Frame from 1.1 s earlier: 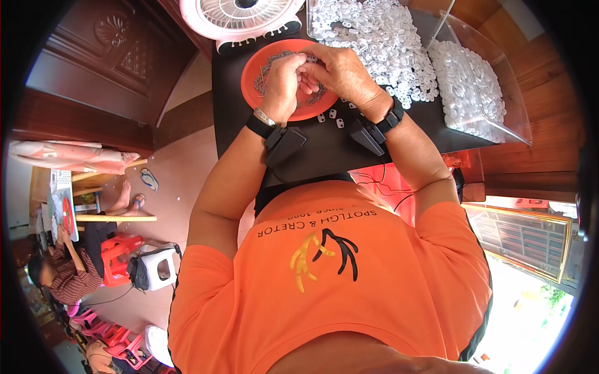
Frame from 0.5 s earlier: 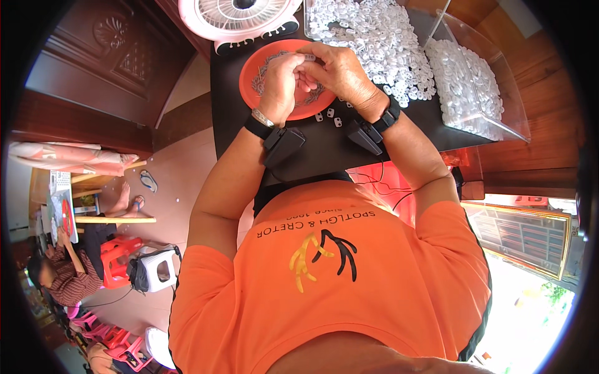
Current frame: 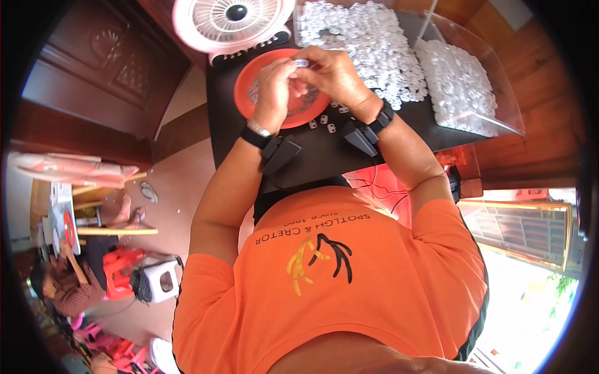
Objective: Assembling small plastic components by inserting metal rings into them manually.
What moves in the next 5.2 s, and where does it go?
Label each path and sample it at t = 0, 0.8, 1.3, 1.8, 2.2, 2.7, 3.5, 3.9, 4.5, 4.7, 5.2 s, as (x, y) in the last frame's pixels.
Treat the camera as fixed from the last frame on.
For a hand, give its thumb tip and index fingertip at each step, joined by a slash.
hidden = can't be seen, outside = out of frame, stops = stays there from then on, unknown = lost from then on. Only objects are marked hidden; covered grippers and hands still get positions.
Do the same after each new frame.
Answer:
small white plastic clip: (331, 128) (331, 128) (331, 128) (331, 128) hidden hidden (280, 162) (274, 162) (262, 167) stops
left hand: (288, 62)/(302, 68) (302, 63)/(309, 75) (280, 123)/(278, 125) (263, 154)/(263, 151) (257, 166)/(259, 166) (276, 167)/(281, 168) (275, 162)/(285, 168) (269, 165)/(273, 174) (258, 171)/(266, 175) (257, 173)/(267, 175) (254, 173)/(262, 180)
right hand: (294, 73)/(296, 62) (412, 54)/(413, 43) (374, 79)/(365, 67) (341, 129)/(335, 119) (341, 170)/(338, 147) (349, 171)/(343, 167) (291, 169)/(285, 166) (279, 170)/(276, 161) (271, 178)/(263, 169) stops

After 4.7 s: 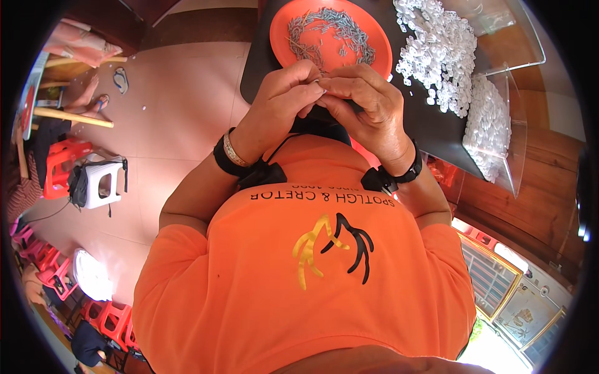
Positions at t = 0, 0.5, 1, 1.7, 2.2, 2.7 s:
small white plastic clip: (318, 82) (318, 86) (318, 87) (313, 83) (309, 78) (334, 66)
left hand: (316, 85)/(322, 94) (312, 84)/(313, 97) (316, 81)/(314, 97) (311, 83)/(312, 99) (304, 78)/(309, 93) (333, 67)/(334, 82)
right hand: (325, 98)/(327, 83) (326, 97)/(325, 81) (328, 91)/(334, 88) (340, 42)/(334, 36) (327, 36)/(320, 33) (365, 50)/(355, 47)

